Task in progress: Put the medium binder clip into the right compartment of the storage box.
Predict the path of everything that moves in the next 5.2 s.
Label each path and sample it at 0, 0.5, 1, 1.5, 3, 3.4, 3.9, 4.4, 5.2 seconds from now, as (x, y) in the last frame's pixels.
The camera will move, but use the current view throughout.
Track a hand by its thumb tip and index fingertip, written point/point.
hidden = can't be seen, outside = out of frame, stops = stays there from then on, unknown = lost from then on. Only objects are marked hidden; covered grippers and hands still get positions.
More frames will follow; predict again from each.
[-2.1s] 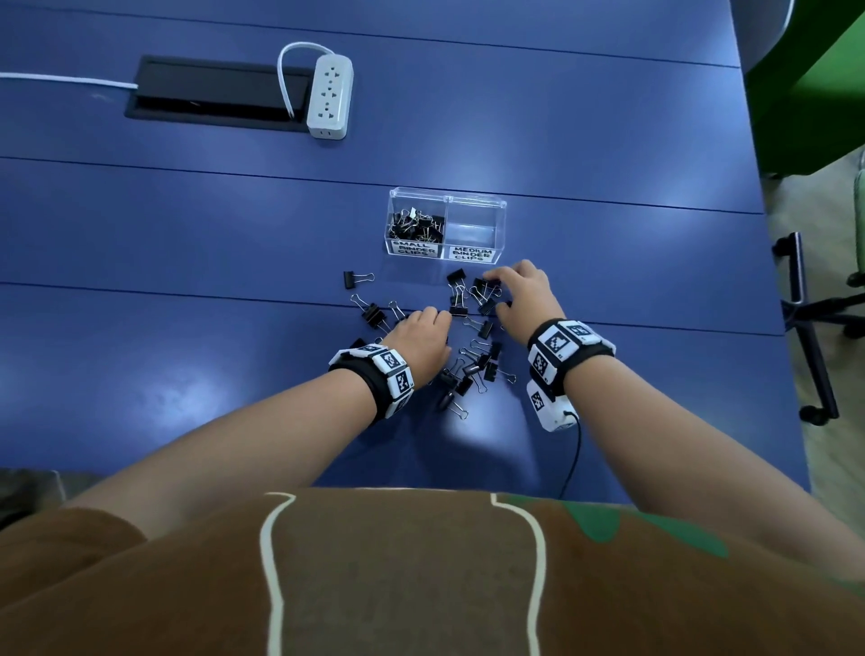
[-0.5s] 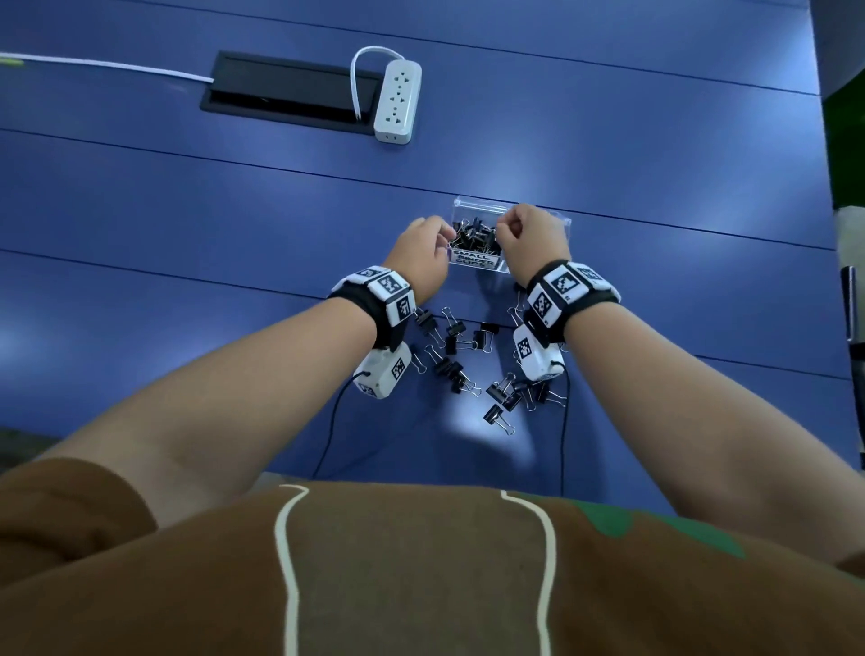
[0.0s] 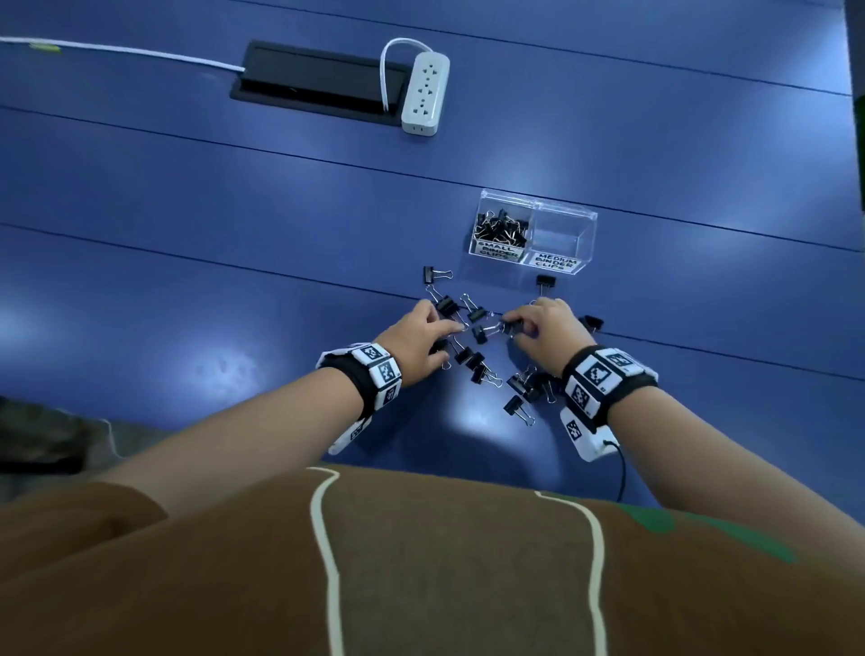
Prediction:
black binder clip: (546, 283) (546, 283) (546, 283) (546, 283) (546, 283) (546, 283) (546, 283) (556, 307) (565, 237)
black binder clip: (592, 323) (592, 323) (592, 323) (595, 323) (578, 239) (578, 239) (578, 239) (578, 239) hidden
left hand: (447, 353)/(460, 325) (479, 373)/(484, 355) (503, 395)/(520, 373) (506, 377)/(507, 363) (542, 247)/(549, 242) (558, 252)/(570, 237) (537, 344)/(538, 325) (526, 321)/(530, 313) (508, 231)/(517, 207)
right hand: (523, 333)/(503, 322) (555, 383)/(535, 368) (572, 390)/(572, 371) (597, 338)/(596, 305) (591, 253)/(585, 246) (580, 331)/(553, 314) (587, 313)/(578, 294) (557, 309)/(559, 304) (569, 223)/(570, 220)

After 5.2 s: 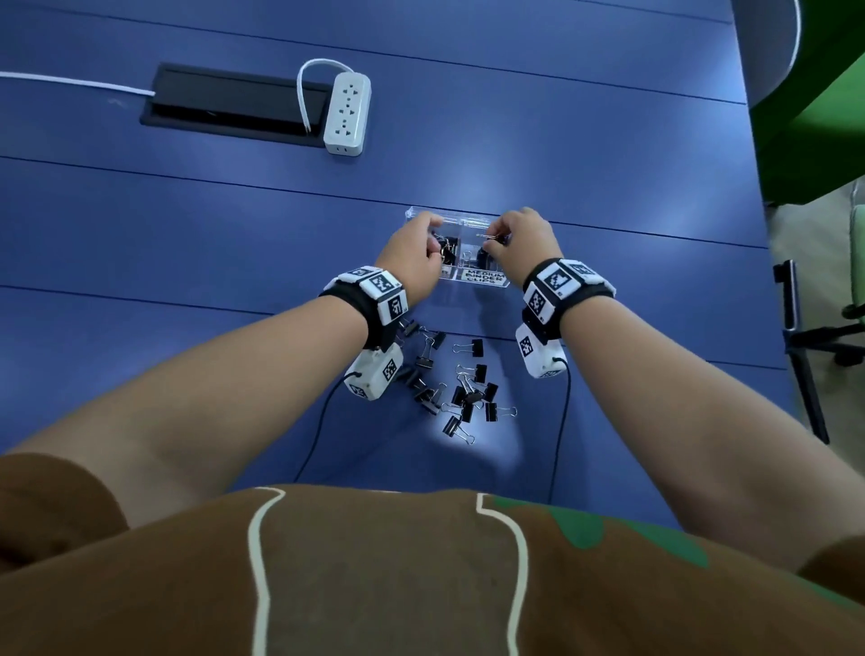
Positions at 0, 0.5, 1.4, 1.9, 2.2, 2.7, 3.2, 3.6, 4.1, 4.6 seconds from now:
black binder clip: (380, 324) (380, 324) (381, 331) (383, 332) (433, 276) hidden hidden hidden hidden hidden
black binder clip: (477, 348) (477, 348) (477, 348) (477, 348) (477, 348) (482, 347) (504, 351) (477, 361) (480, 353) (488, 254)
left hand: (432, 251)/(440, 226) (361, 306)/(373, 288) (367, 335)/(375, 324) (385, 339)/(381, 326) (448, 290)/(437, 275) (498, 252)/(486, 236) (449, 362)/(442, 347) (413, 332)/(415, 316) (374, 334)/(384, 323) (394, 344)/(404, 326)
right hand: (492, 239)/(493, 236) (443, 342)/(431, 325) (409, 339)/(410, 322) (480, 261)/(482, 254) (499, 267)/(496, 263) (482, 356)/(477, 340) (510, 355)/(485, 341) (472, 368)/(481, 354) (475, 363)/(483, 360) (494, 255)/(499, 255)

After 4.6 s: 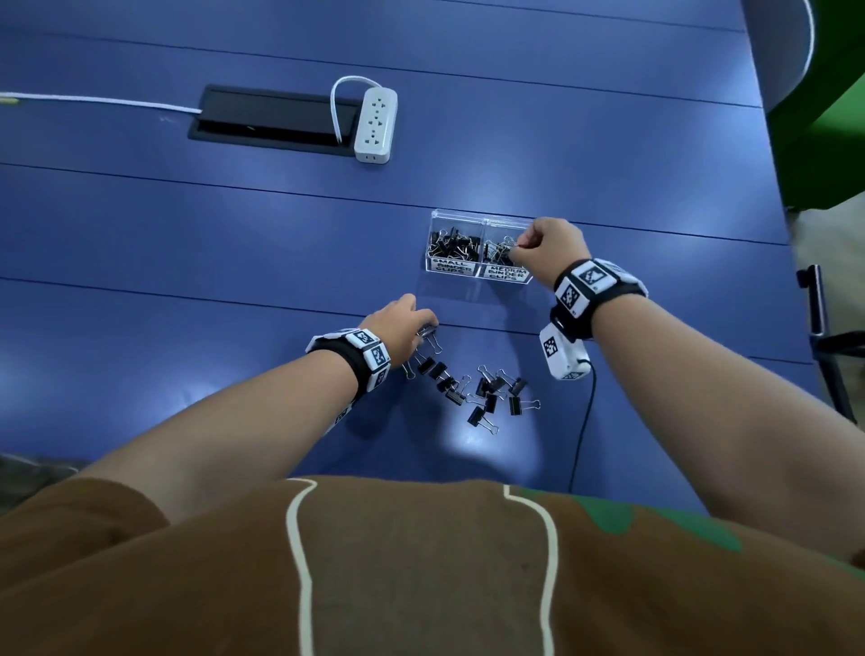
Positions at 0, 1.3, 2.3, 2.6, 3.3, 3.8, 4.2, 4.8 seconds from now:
black binder clip: (476, 417) (476, 417) (476, 417) (476, 417) (476, 417) (476, 417) (457, 415) (464, 408)
black binder clip: (515, 404) (515, 404) (499, 401) (494, 402) (565, 258) (510, 250) hidden hidden
black binder clip: hidden hidden hidden hidden (404, 356) (404, 356) (407, 358) (424, 351)
left hand: (420, 337)/(430, 321) (499, 372)/(505, 357) (473, 376)/(478, 365) (478, 374)/(477, 358) (507, 249)/(517, 233) (428, 305)/(440, 299) (401, 370)/(417, 345) (418, 360)/(430, 339)
right hand: (517, 250)/(521, 251) (538, 357)/(528, 338) (497, 412)/(492, 392) (495, 408)/(492, 396) (547, 267)/(549, 258) (519, 258)/(499, 248) (458, 416)/(467, 390) (463, 415)/(455, 403)

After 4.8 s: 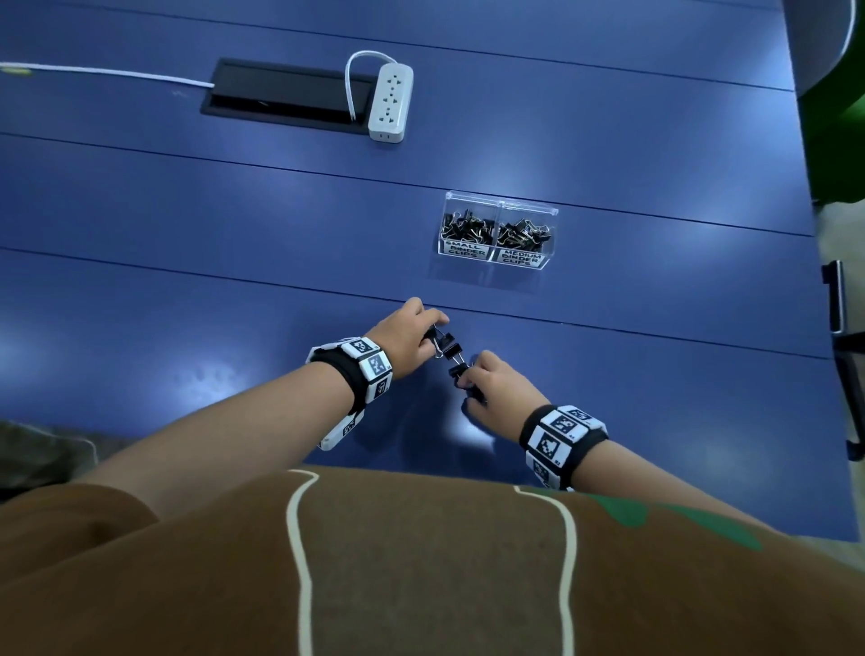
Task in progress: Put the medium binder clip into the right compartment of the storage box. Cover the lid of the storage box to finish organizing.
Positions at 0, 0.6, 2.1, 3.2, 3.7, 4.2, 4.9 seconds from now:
black binder clip: (473, 392) (513, 293) hidden hidden hidden hidden hidden
black binder clip: (434, 334) (444, 339) (523, 226) hidden hidden hidden hidden
black binder clip: (477, 357) (477, 357) (624, 195) hidden hidden hidden hidden
black binder clip: hidden (458, 342) (458, 342) (456, 343) (493, 266) (507, 222) hidden
left hand: (428, 343)/(441, 322) (437, 345)/(448, 330) (521, 227)/(523, 204) (452, 344)/(454, 336) (488, 261)/(492, 259) (500, 221)/(510, 214) (482, 205)/(485, 202)
right hand: (472, 399)/(464, 387) (516, 294)/(512, 289) (577, 256)/(566, 255) (487, 353)/(488, 353) (479, 359)/(484, 345) (468, 357)/(465, 347) (524, 241)/(535, 246)

